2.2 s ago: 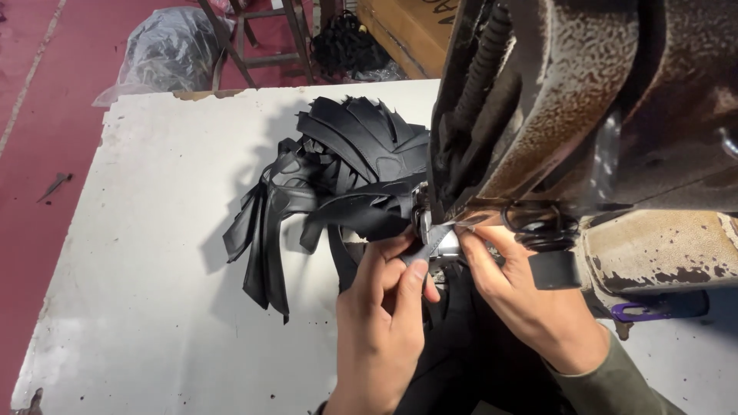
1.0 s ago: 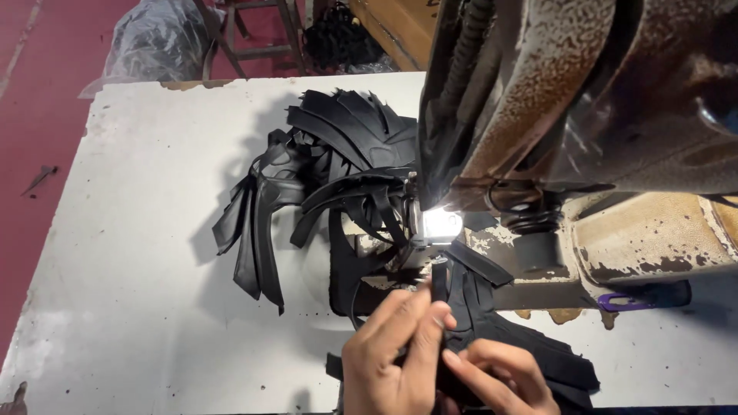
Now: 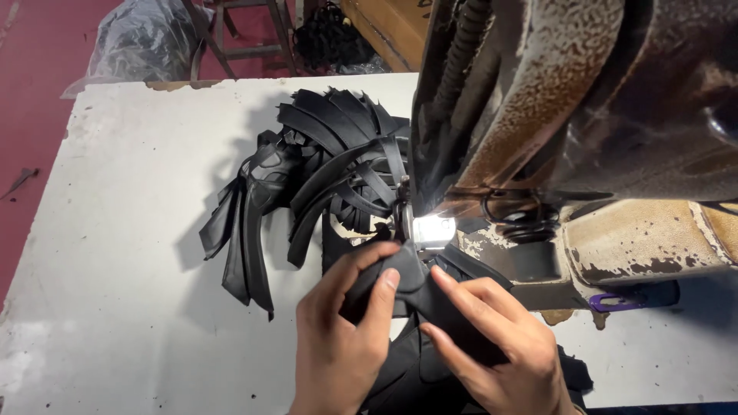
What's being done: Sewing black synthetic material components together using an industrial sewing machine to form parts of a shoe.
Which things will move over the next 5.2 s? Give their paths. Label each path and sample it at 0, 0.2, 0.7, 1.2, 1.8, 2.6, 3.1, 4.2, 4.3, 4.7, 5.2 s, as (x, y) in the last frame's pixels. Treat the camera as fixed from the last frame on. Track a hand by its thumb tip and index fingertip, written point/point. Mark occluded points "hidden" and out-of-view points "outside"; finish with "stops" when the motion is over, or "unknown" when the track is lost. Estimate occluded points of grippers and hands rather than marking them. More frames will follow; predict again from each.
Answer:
black Y-shaped shoe upper piece: (413, 294) (410, 271) (409, 259) (404, 245) (409, 261) (358, 214) (362, 201) (341, 181) (341, 181) hidden hidden
black Y-shaped shoe upper piece: hidden hidden hidden hidden hidden hidden (434, 360) (416, 337) (415, 326) (405, 291) (403, 260)
left hand: (391, 282)/(393, 254) (387, 265)/(396, 234) (379, 239)/(396, 223) (389, 255)/(390, 242) (380, 244)/(394, 223) (407, 270)/(402, 234) (412, 249)/(410, 240) (403, 258)/(399, 210) (405, 250)/(401, 208) (387, 292)/(383, 255) (377, 250)/(388, 221)
right hand: (429, 336)/(437, 272) (422, 326)/(433, 264) (408, 305)/(425, 250) (443, 271)/(455, 227) (412, 316)/(428, 254) (453, 243)/(454, 225) (437, 394)/(436, 328) (414, 378)/(432, 319) (420, 369)/(433, 312) (423, 344)/(434, 282) (410, 311)/(427, 250)

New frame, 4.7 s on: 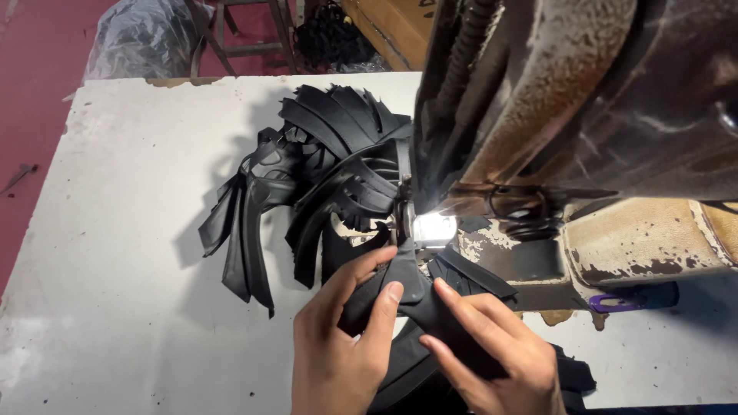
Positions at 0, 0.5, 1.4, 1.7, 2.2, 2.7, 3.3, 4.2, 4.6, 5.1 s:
black Y-shaped shoe upper piece: (411, 294) (408, 263) (410, 243) (402, 258) (409, 257) (365, 209) (352, 206) (349, 242) hidden hidden
stack of black shoe upper pieces: (421, 369) (421, 369) (421, 369) (421, 369) (421, 369) (421, 369) (421, 369) outside (531, 414) (542, 406)
left hand: (394, 295)/(390, 258) (384, 253)/(395, 224) (381, 260)/(387, 236) (376, 250)/(378, 234) (375, 246)/(396, 227) (393, 261)/(399, 246) (412, 256)/(404, 224) outside/(455, 380) outside/(485, 367) outside/(467, 345)
right hand: (429, 348)/(441, 285) (417, 314)/(434, 254) (436, 280)/(440, 233) (429, 315)/(424, 266) (421, 302)/(430, 245) (453, 259)/(456, 225) (473, 338)/(474, 303) (507, 368)/(505, 325) outside/(534, 355) outside/(541, 334)

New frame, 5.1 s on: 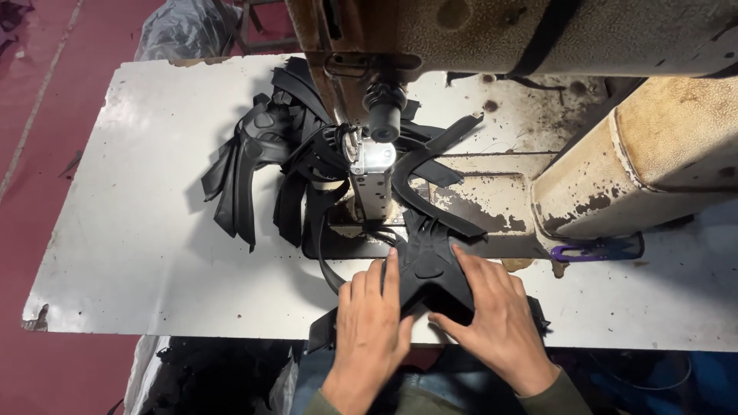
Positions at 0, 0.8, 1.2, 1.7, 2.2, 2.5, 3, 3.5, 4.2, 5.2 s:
black Y-shaped shoe upper piece: (429, 271) (413, 266) (382, 246) (317, 227) (322, 201) (316, 186) (316, 161) (315, 156) (301, 155) (283, 133)
stack of black shoe upper pieces: (429, 282) (413, 274) (332, 257) stops
left hand: (409, 319)/(388, 250) (402, 312)/(365, 255) (351, 248)/(348, 234) (317, 181)/(316, 136) (320, 180)/(309, 141) (308, 191)/(312, 163) (300, 156)/(310, 139) (298, 159)/(311, 139) (294, 147)/(302, 123) (318, 169)/(317, 143)
right hand: (432, 320)/(456, 246) (426, 304)/(439, 255) (410, 280)/(415, 238) (344, 280)/(347, 233) (340, 253)/(348, 198) (335, 241)/(343, 188) (323, 207)/(332, 158) (327, 191)/(331, 144) (319, 203)/(326, 155) (368, 161)/(365, 144)

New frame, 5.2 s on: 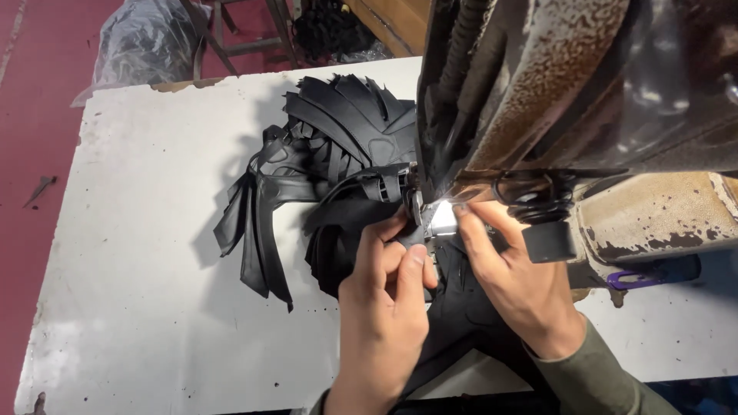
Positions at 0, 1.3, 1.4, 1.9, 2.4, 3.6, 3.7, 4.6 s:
black Y-shaped shoe upper piece: (367, 210) (359, 182) hidden hidden hidden hidden hidden hidden
black Y-shaped shoe upper piece: hidden (439, 338) (438, 330) (425, 301) (417, 253) (406, 244) (406, 246) (363, 206)
left hand: (416, 253)/(410, 218) (430, 283)/(414, 221) (424, 279)/(411, 221) (409, 252)/(404, 208) (393, 247)/(400, 220) (389, 239)/(386, 224) (387, 233)/(382, 214) (413, 261)/(404, 227)
right hand: (464, 229)/(462, 209) (429, 393)/(449, 323) (436, 383)/(447, 318) (437, 350)/(442, 285) (430, 301)/(439, 241) (431, 298)/(425, 245) (434, 297)/(426, 246) (474, 242)/(452, 213)

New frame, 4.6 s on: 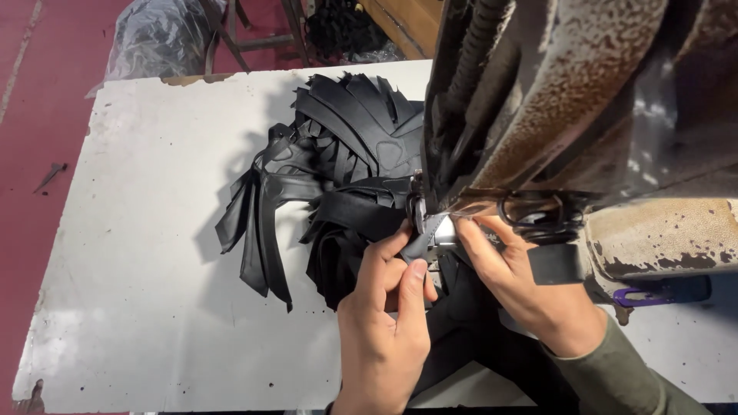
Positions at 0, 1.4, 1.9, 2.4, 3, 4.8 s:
black Y-shaped shoe upper piece: (369, 210) (354, 182) hidden hidden hidden hidden
black Y-shaped shoe upper piece: hidden (427, 345) (419, 298) (414, 260) (418, 238) (372, 197)
left hand: (418, 269)/(410, 233) (413, 271)/(404, 223) (406, 300)/(401, 257) (391, 252)/(398, 226) (384, 242)/(399, 220) (404, 248)/(408, 234)
right hand: (482, 251)/(460, 220) (437, 387)/(448, 333) (437, 354)/(446, 292) (419, 309)/(437, 249) (436, 273)/(435, 222) (496, 222)/(505, 212)

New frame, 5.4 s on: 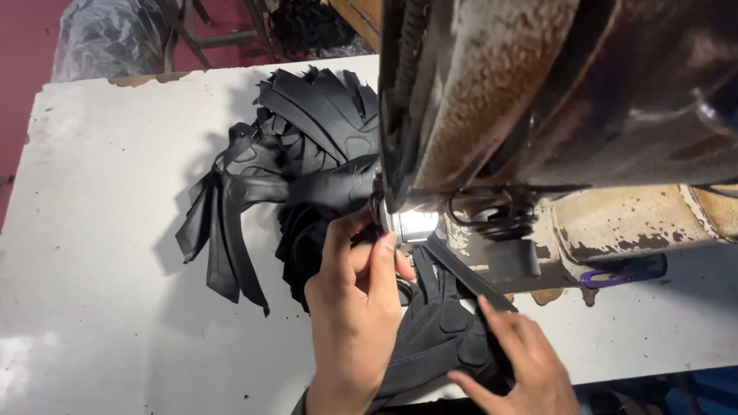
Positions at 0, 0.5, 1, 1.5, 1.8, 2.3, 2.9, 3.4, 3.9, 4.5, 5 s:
black Y-shaped shoe upper piece: (340, 187) (322, 176) hidden hidden hidden hidden hidden hidden hidden hidden hidden
black Y-shaped shoe upper piece: (467, 344) (445, 354) (387, 329) (381, 273) (379, 259) (387, 248) (372, 243) (376, 229) (320, 195) (329, 183) hidden
black Y-shaped shoe upper piece: hidden hidden hidden hidden hidden hidden hidden hidden hidden (454, 324) (437, 354)
left hand: (390, 244)/(376, 215) (430, 326)/(433, 309) (372, 256)/(366, 209) (364, 274)/(363, 242) (354, 248)/(364, 221) (346, 238)/(366, 211) (349, 237)/(348, 215) (355, 238)/(372, 227) (382, 271)/(373, 232) (402, 276)/(379, 240) (425, 330)/(431, 310)
right hand: (457, 373)/(479, 304) (460, 380)/(463, 353) (401, 366)/(407, 307) (404, 324)/(412, 263) (388, 303)/(400, 244) (393, 282)/(402, 223) (398, 303)/(395, 251) (414, 278)/(409, 221) (436, 276)/(436, 220) (449, 352)/(451, 298) (446, 390)/(446, 359)

